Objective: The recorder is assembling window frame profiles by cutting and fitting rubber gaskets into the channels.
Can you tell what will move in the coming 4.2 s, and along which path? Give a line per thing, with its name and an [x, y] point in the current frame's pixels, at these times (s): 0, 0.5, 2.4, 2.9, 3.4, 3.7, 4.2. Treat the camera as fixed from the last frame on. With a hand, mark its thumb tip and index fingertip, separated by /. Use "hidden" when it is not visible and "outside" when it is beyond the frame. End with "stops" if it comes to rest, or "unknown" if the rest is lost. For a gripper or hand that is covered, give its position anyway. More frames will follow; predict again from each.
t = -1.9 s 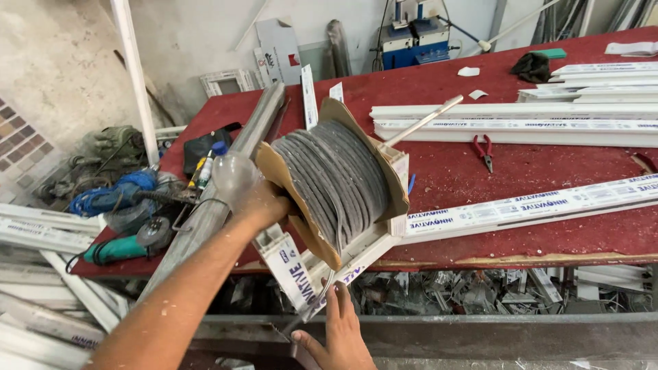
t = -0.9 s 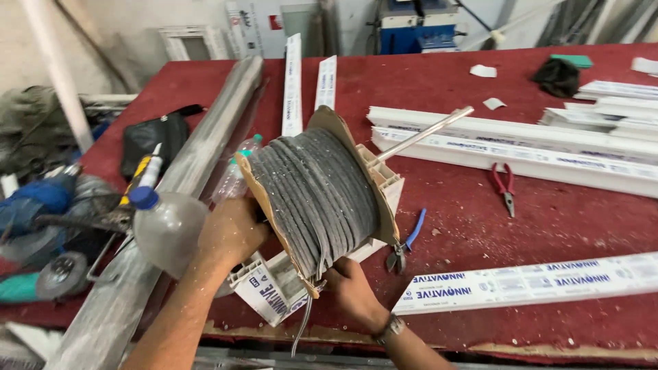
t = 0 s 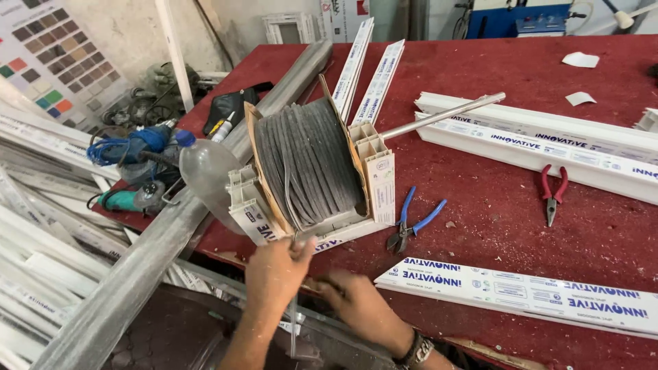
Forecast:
grey gasket strip: [296, 272] [317, 245] hidden hidden [310, 281] [363, 342] [395, 297]
left hand: [311, 239]/[298, 253] [296, 251]/[284, 257] unknown
right hand: [318, 287]/[313, 280] [325, 226]/[320, 233] unknown

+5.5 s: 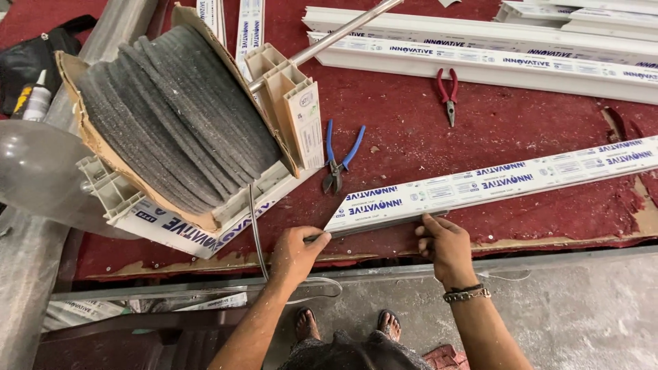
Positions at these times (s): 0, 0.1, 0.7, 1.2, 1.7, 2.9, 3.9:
grey gasket strip: [327, 235] [326, 233] [297, 279] [299, 248] [354, 197] [344, 191] [344, 194]
blue-handled cutting pliers: [338, 164] [338, 164] [328, 161] [353, 152] [400, 235] [375, 230] [377, 230]
left hand: [330, 236]/[325, 237] [330, 234]/[324, 236] [317, 276]/[317, 281] [313, 241]/[319, 243] [374, 189]/[376, 190] [364, 186]/[365, 189] [363, 190]/[362, 188]
right hand: [428, 216]/[421, 217] [429, 216]/[421, 218] [351, 145]/[325, 129] [375, 158]/[372, 139] [394, 277]/[394, 234] [370, 270]/[370, 230] [372, 265]/[365, 240]

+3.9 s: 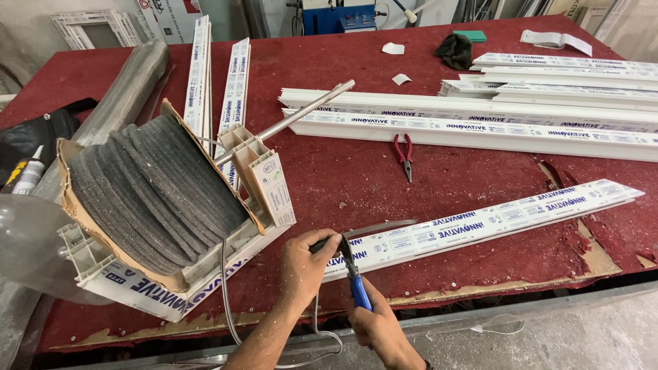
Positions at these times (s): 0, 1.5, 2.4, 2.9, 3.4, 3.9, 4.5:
grey gasket strip: [323, 245] [314, 244] [313, 244] [252, 322] [306, 315] [267, 287] [274, 300]
blue-handled cutting pliers: [355, 277] [350, 273] [348, 272] [405, 189] [408, 176] stops
short grey gasket offcut: hidden hidden hidden hidden [344, 251] [339, 223] hidden
left hand: [339, 240]/[339, 238] [330, 237]/[331, 236] [329, 238]/[331, 236] [279, 325]/[266, 323] [320, 314]/[307, 301] [292, 283]/[289, 274] [289, 301]/[296, 297]
right hand: [354, 314]/[346, 289] [353, 309]/[346, 291] [351, 309]/[344, 290] [391, 207]/[401, 184] [358, 249]/[357, 239] [335, 251]/[333, 247] [293, 332]/[289, 333]

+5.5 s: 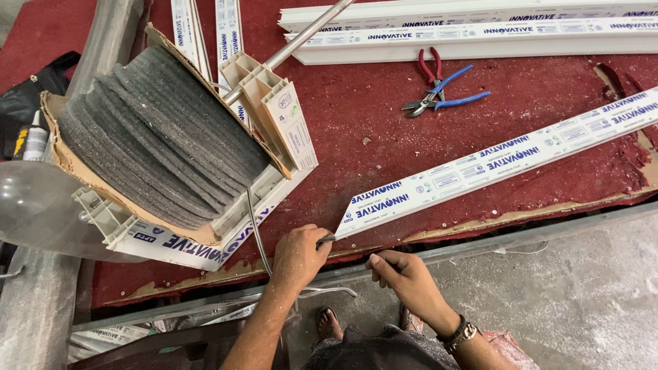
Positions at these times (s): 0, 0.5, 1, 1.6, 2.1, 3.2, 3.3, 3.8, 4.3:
right hand: [373, 259]/[368, 271] [361, 260]/[351, 236] [358, 261]/[348, 234] [357, 262]/[346, 235] [358, 262]/[346, 234] [356, 265]/[345, 235] [356, 266]/[345, 236] [356, 263]/[345, 237] [417, 236]/[404, 214]

